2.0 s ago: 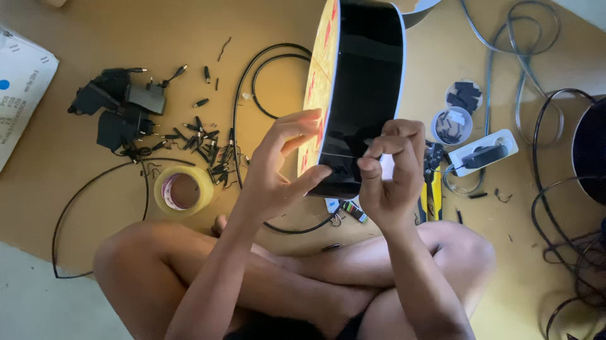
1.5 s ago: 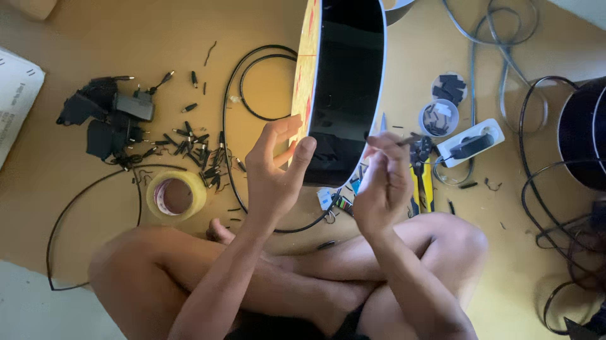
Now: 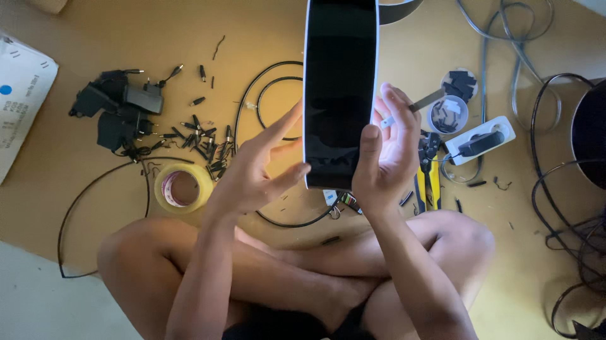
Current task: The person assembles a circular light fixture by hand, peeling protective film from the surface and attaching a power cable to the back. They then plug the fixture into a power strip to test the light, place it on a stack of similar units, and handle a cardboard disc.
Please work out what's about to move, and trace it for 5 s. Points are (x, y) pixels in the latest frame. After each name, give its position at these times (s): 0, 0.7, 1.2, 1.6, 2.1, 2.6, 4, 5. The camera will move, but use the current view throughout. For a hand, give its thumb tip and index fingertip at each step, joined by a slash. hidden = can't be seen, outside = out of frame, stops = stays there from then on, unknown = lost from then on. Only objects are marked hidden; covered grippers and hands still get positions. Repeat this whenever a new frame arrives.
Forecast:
round black and white light fixture: (341, 90) (358, 83) (358, 81) (351, 79) (331, 75) (330, 75) (329, 73) (313, 77)
thin metal cutter blade: (417, 106) (415, 102) (416, 101) (430, 111) hidden hidden (352, 181) (349, 188)
left hand: (309, 167)/(302, 99) (317, 148)/(314, 117) (322, 145)/(322, 124) (342, 156)/(327, 137) (332, 148)/(316, 136) (329, 143)/(313, 128) (333, 141)/(318, 131) (306, 125)/(304, 135)
right hand: (370, 129)/(387, 94) (389, 138)/(391, 85) (391, 135)/(392, 84) (394, 128)/(402, 98) (366, 154)/(365, 141) (340, 157)/(337, 156) (344, 153)/(336, 151) (341, 165)/(331, 158)

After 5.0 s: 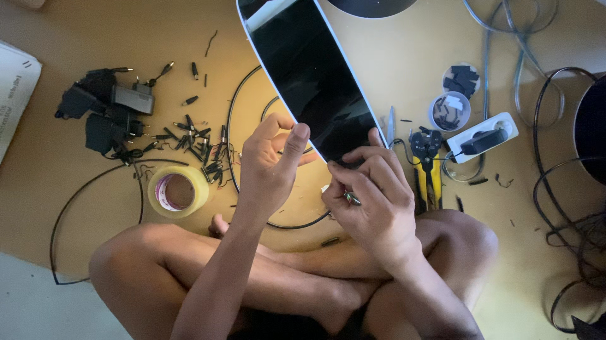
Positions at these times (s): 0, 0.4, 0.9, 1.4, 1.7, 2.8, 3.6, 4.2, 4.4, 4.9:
round black and white light fixture: (311, 77) (306, 75) (304, 74) (303, 74) (302, 73) (275, 68) (303, 88) (293, 90) (292, 99) (284, 103)
left hand: (304, 129)/(302, 138) (299, 128)/(300, 137) (300, 129)/(300, 138) (299, 129)/(299, 139) (299, 129)/(298, 138) (232, 101)/(241, 116) (237, 106)/(199, 69) (381, 203)/(388, 160) (380, 202)/(385, 191) (232, 117)/(194, 63)
right hand: (341, 172)/(331, 165) (337, 168)/(326, 163) (338, 167)/(327, 164) (340, 168)/(327, 165) (340, 168)/(329, 165) (388, 123)/(379, 82) (341, 158)/(388, 101) (374, 144)/(376, 107) (367, 164)/(373, 110) (308, 182)/(348, 114)

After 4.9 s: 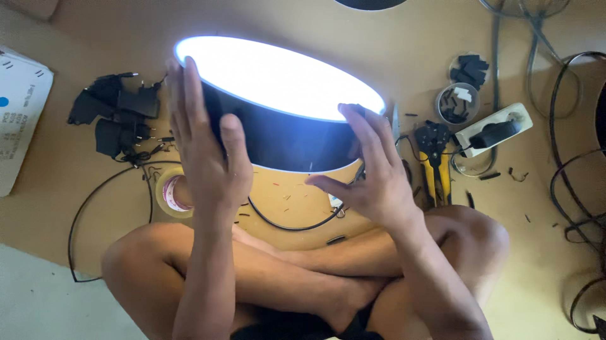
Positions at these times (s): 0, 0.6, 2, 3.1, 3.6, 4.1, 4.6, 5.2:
round black and white light fixture: (278, 102) (261, 101) (265, 87) (250, 82) (250, 89) (246, 92) stops
thin metal cutter blade: hidden hidden (369, 130) (308, 164) hidden hidden hidden hidden
left hand: (226, 118)/(188, 66) (187, 117)/(153, 77) (260, 139)/(174, 73) (238, 127)/(148, 67) (279, 156)/(235, 70) (282, 160)/(246, 86) (279, 158)/(245, 85) (278, 158)/(241, 88)
right hand: (307, 180)/(345, 111) (340, 150)/(360, 98) (334, 149)/(356, 105) (315, 139)/(311, 144) (317, 142)/(310, 147) (313, 145)/(304, 149) (304, 146)/(302, 151) (297, 147)/(298, 151)

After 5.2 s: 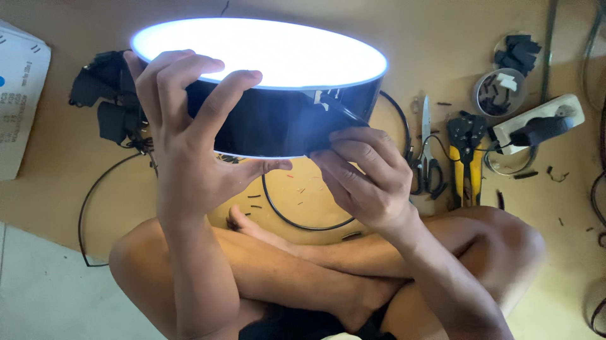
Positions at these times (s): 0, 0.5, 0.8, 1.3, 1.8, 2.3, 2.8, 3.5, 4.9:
round black and white light fixture: (259, 86) (260, 86) (261, 87) (261, 87) (261, 87) (256, 86) (252, 85) (245, 84) (314, 59)
left hand: (298, 167)/(256, 80) (300, 169)/(260, 84) (300, 169)/(257, 81) (304, 169)/(259, 81) (298, 168)/(254, 78) (270, 145)/(234, 62) (267, 153)/(202, 48) (264, 155)/(165, 40) (332, 135)/(346, 125)
right hand: (320, 150)/(320, 154) (324, 148)/(321, 156) (331, 148)/(321, 157) (332, 146)/(320, 154) (334, 150)/(319, 155) (373, 153)/(378, 153) (392, 144)/(398, 143) (348, 130)/(346, 122) (512, 151)/(579, 113)

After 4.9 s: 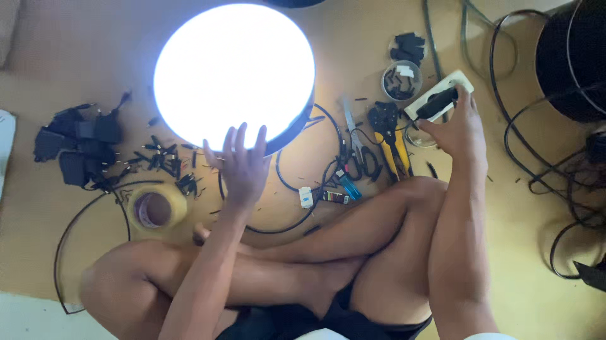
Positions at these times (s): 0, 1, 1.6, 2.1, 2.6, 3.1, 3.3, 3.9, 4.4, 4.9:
black power adapter with cable: (438, 104) (442, 107) (444, 112) (337, 193) (246, 199) (197, 169) (208, 176) (213, 178) (233, 185) (232, 184)
left hand: (266, 140)/(268, 127) (274, 158)/(274, 136) (261, 164)/(260, 165) (334, 227)/(307, 176) (241, 208)/(241, 205) (206, 176)/(195, 194) (209, 175)/(201, 192) (211, 171)/(201, 199) (232, 190)/(224, 194) (215, 151)/(213, 171)
right hand: (418, 125)/(458, 84) (414, 118)/(459, 95) (421, 122)/(466, 100) (335, 210)/(346, 165) (312, 189)/(300, 174) (286, 214)/(284, 209) (269, 214)/(271, 209) (244, 211)/(243, 203) (305, 120)/(314, 109) (295, 95)/(314, 94)

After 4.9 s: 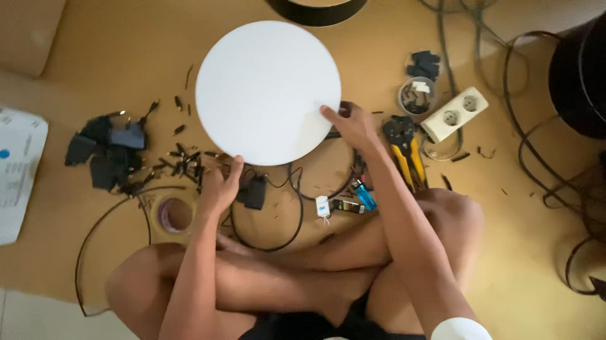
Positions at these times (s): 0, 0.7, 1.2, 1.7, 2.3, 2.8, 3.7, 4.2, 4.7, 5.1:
round black and white light fixture: (268, 93) (278, 95) (345, 88) outside outside outside outside outside outside outside
black power adapter with cable: (253, 192) (255, 183) (225, 199) outside outside (503, 219) (545, 173) (569, 183) (572, 187) (576, 188)
left hand: (239, 160)/(234, 179) (277, 191)/(245, 166) (234, 188)/(221, 177) outside/(293, 297) outside (520, 192)/(535, 202) (558, 170)/(535, 148) (588, 175)/(564, 156) (579, 181)/(575, 170) (584, 181)/(580, 172)
right hand: (318, 108)/(334, 107) (344, 130)/(348, 125) (445, 228)/(421, 162) outside outside outside outside outside outside outside

